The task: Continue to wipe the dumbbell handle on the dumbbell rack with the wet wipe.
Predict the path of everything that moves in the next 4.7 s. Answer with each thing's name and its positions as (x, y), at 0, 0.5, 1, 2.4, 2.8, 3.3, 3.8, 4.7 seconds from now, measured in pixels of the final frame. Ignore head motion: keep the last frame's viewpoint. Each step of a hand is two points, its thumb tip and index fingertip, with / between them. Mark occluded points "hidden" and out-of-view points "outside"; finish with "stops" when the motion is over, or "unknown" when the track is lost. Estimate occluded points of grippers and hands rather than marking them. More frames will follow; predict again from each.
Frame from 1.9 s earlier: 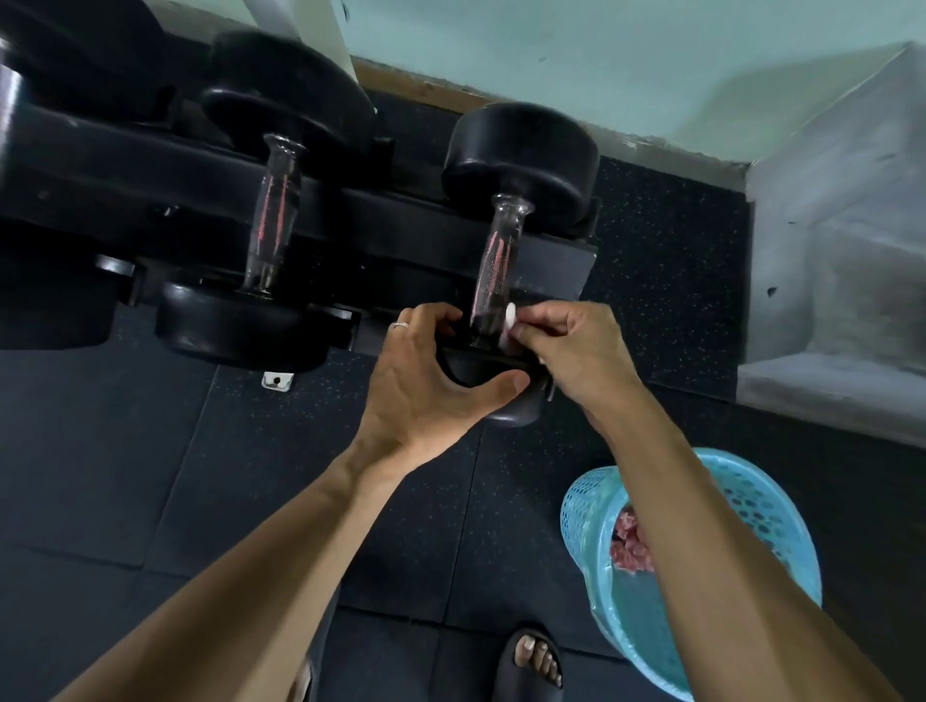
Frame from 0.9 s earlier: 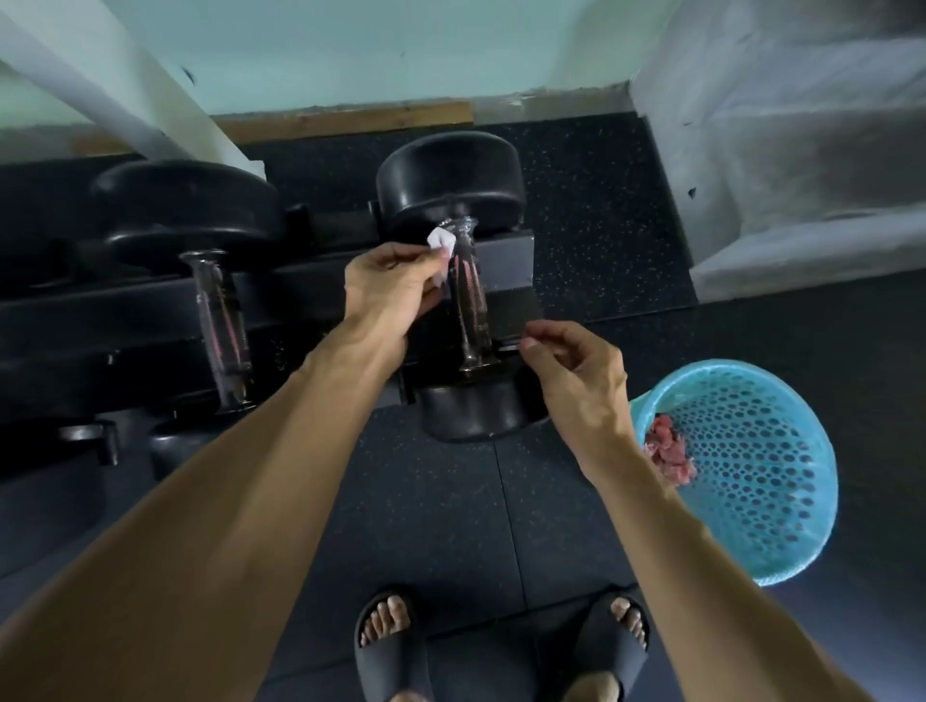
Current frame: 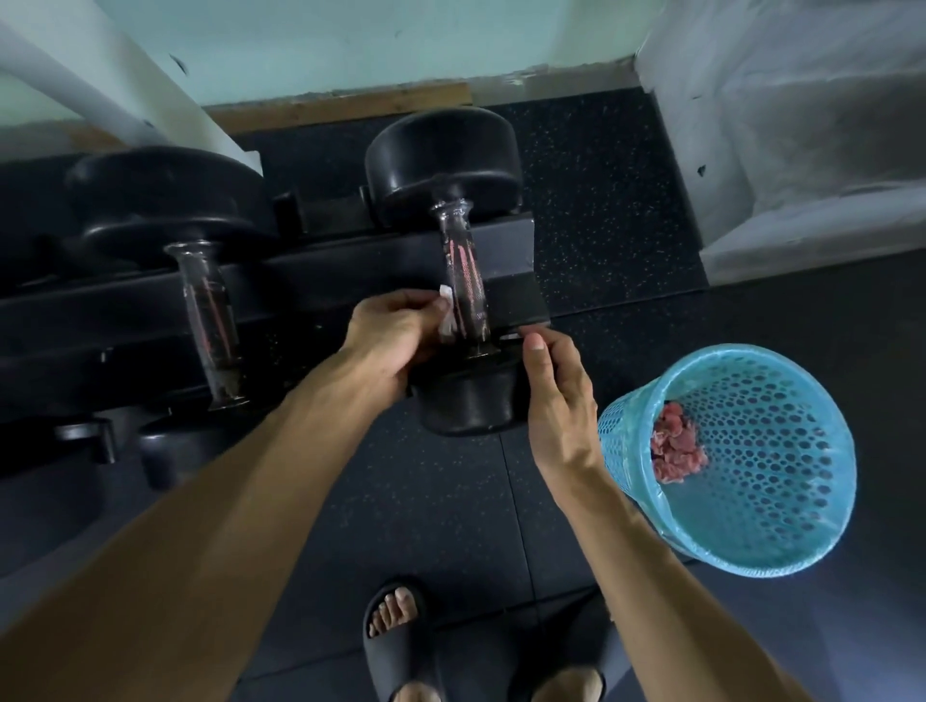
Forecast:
white wet wipe with pink stains: (446, 308) (438, 272) (449, 287) (465, 261) (453, 261) (475, 261) (472, 251) (485, 342)
left hand: (450, 311)/(450, 301) (454, 292)/(443, 277) (463, 285)/(445, 278) (455, 272)/(470, 246) (455, 279)/(454, 250) (477, 277)/(476, 255) (446, 256)/(464, 255) (473, 317)/(475, 346)
right hand: (532, 338)/(511, 332) (533, 342)/(512, 333) (535, 342)/(513, 333) (534, 345)/(517, 330) (533, 343)/(519, 329) (531, 344)/(517, 330) (533, 347)/(519, 329) (512, 373)/(531, 321)

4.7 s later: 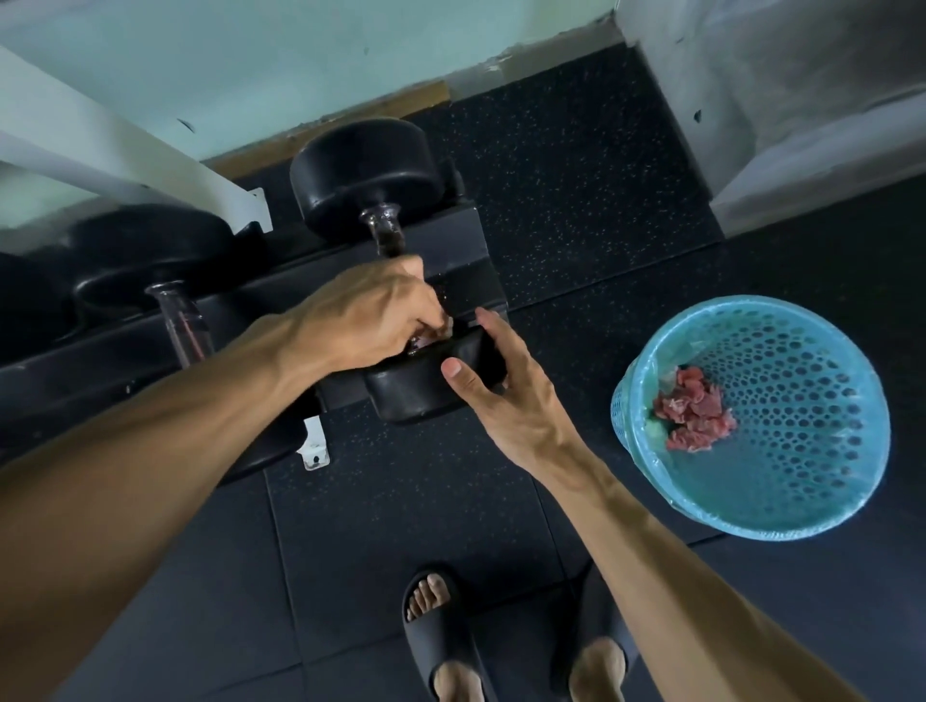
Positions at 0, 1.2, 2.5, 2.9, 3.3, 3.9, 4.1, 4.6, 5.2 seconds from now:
white wet wipe with pink stains: (431, 331) (203, 408) (200, 375) (206, 383) (198, 377) (184, 352) (171, 365) (183, 323) (198, 324)
left hand: (414, 310)/(425, 337) (131, 423)/(138, 413) (162, 435)/(165, 401) (175, 430)/(157, 414) (184, 424)/(157, 414) (193, 425)/(157, 414) (191, 425)/(155, 414) (195, 427)/(158, 415) (162, 436)/(157, 412)
right hand: (440, 357)/(474, 305) (211, 406)/(197, 387) (201, 386)/(193, 379) (209, 395)/(200, 393) (207, 385)/(194, 388) (198, 347)/(172, 353) (170, 355)/(162, 376) (191, 329)/(161, 318) (201, 336)/(181, 318)

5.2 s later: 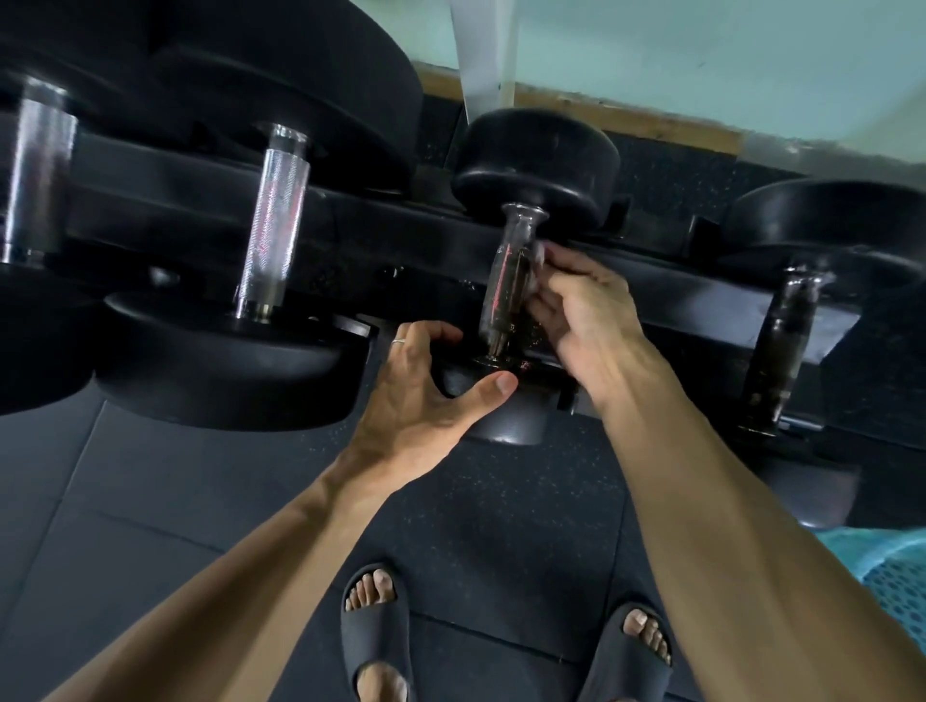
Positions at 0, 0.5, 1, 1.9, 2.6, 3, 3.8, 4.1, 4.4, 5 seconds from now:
white wet wipe with pink stains: (537, 266) (489, 289) (481, 328) (545, 338) (506, 260) (502, 285) (491, 312) (492, 303) (548, 274) (486, 323)
left hand: (512, 377)/(464, 330) (511, 379)/(465, 331) (510, 378)/(463, 331) (547, 336)/(551, 313) (490, 282)/(533, 259) (504, 289)/(509, 273) (491, 318)/(502, 299) (490, 310)/(503, 290) (488, 302)/(503, 308) (496, 320)/(504, 304)
right hand: (528, 277)/(527, 251) (518, 316)/(505, 280) (515, 343)/(492, 322) (546, 360)/(547, 316) (543, 378)/(558, 361) (532, 377)/(548, 356) (515, 370)/(567, 338) (500, 378)/(573, 338) (503, 378)/(569, 340) (501, 379)/(560, 343)

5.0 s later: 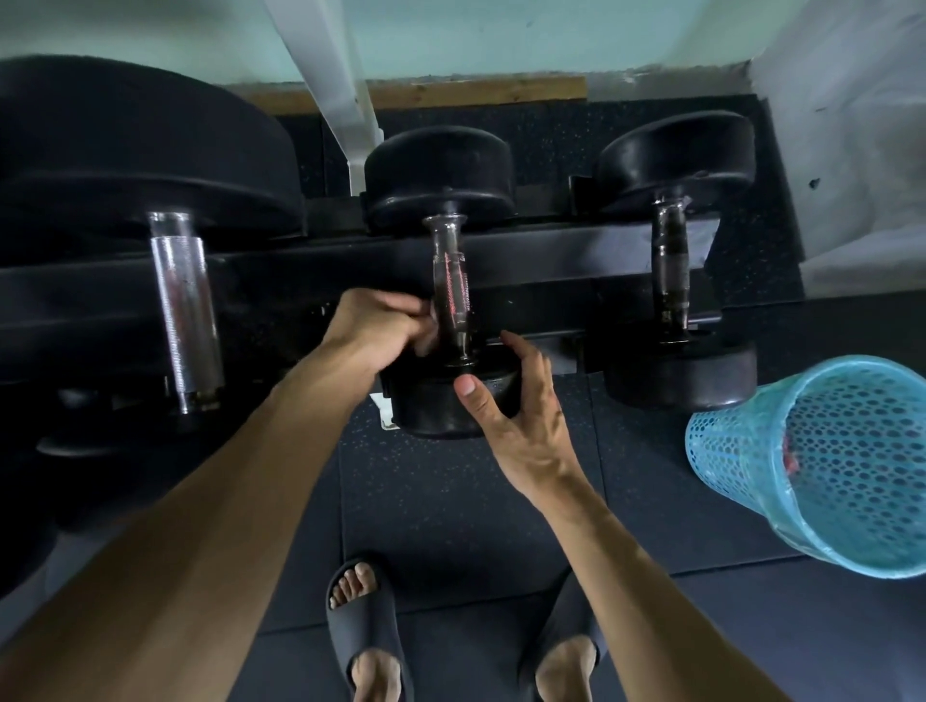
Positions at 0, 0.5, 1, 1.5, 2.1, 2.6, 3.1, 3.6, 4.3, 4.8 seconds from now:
white wet wipe with pink stains: (427, 330) (427, 291) (435, 308) (440, 297) (443, 264) (455, 336) (460, 312) (462, 255) (464, 252) (483, 327)
left hand: (435, 324)/(437, 307) (440, 292)/(426, 280) (450, 304)/(439, 297) (453, 295)/(440, 282) (454, 257)/(444, 257) (467, 340)/(452, 335) (471, 297)/(457, 295) (461, 241)/(468, 248) (458, 262)/(468, 254) (481, 318)/(476, 324)
right hand: (460, 378)/(498, 326) (462, 377)/(496, 328) (461, 376)/(494, 327) (461, 378)/(492, 330) (464, 379)/(493, 329) (465, 383)/(490, 333) (466, 383)/(492, 333) (457, 381)/(489, 333) (460, 381)/(490, 331) (456, 384)/(521, 334)

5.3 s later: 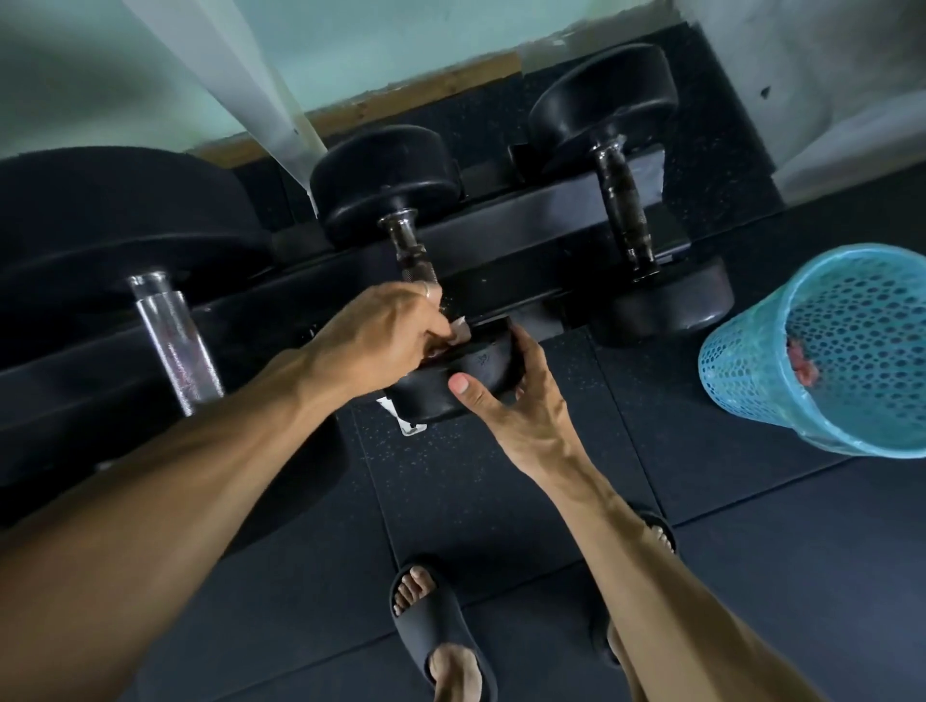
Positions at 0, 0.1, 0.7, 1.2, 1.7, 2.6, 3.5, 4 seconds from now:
white wet wipe with pink stains: (453, 334) (444, 326) (316, 380) (275, 363) (184, 291) (200, 360) (225, 413) (210, 375)
left hand: (428, 331)/(451, 332) (440, 331)/(446, 323) (299, 369)/(308, 364) (213, 432)/(201, 437) (224, 427)/(214, 458) (219, 431)/(210, 462) stops
right hand: (444, 380)/(497, 320) (444, 380)/(491, 321) (331, 389)/(298, 371) (274, 354)/(268, 357) (195, 300)/(185, 291) (205, 370)/(207, 370) (224, 424)/(234, 411) (207, 389)/(207, 379)

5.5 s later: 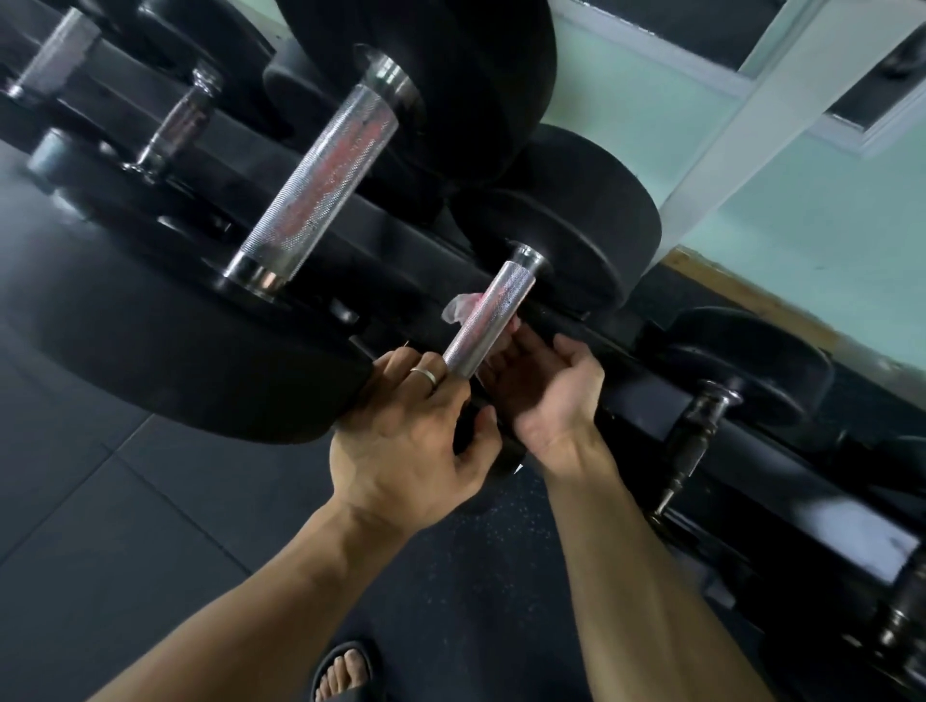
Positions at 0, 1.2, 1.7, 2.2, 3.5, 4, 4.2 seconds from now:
white wet wipe with pink stains: (470, 311) (444, 354) (496, 270) (459, 327) (39, 230) (322, 201) (403, 273)
left hand: (479, 395)/(447, 407) (477, 396)/(448, 400) (475, 395)/(444, 405) (475, 397)/(444, 402) (70, 168)/(86, 162) (328, 212)/(336, 189) (401, 270)/(398, 274)
right hand: (548, 332)/(508, 319) (513, 331)/(464, 358) (549, 298)/(527, 287) (489, 341)/(466, 344) (274, 423)/(195, 339) (426, 339)/(440, 332) (461, 389)/(493, 397)

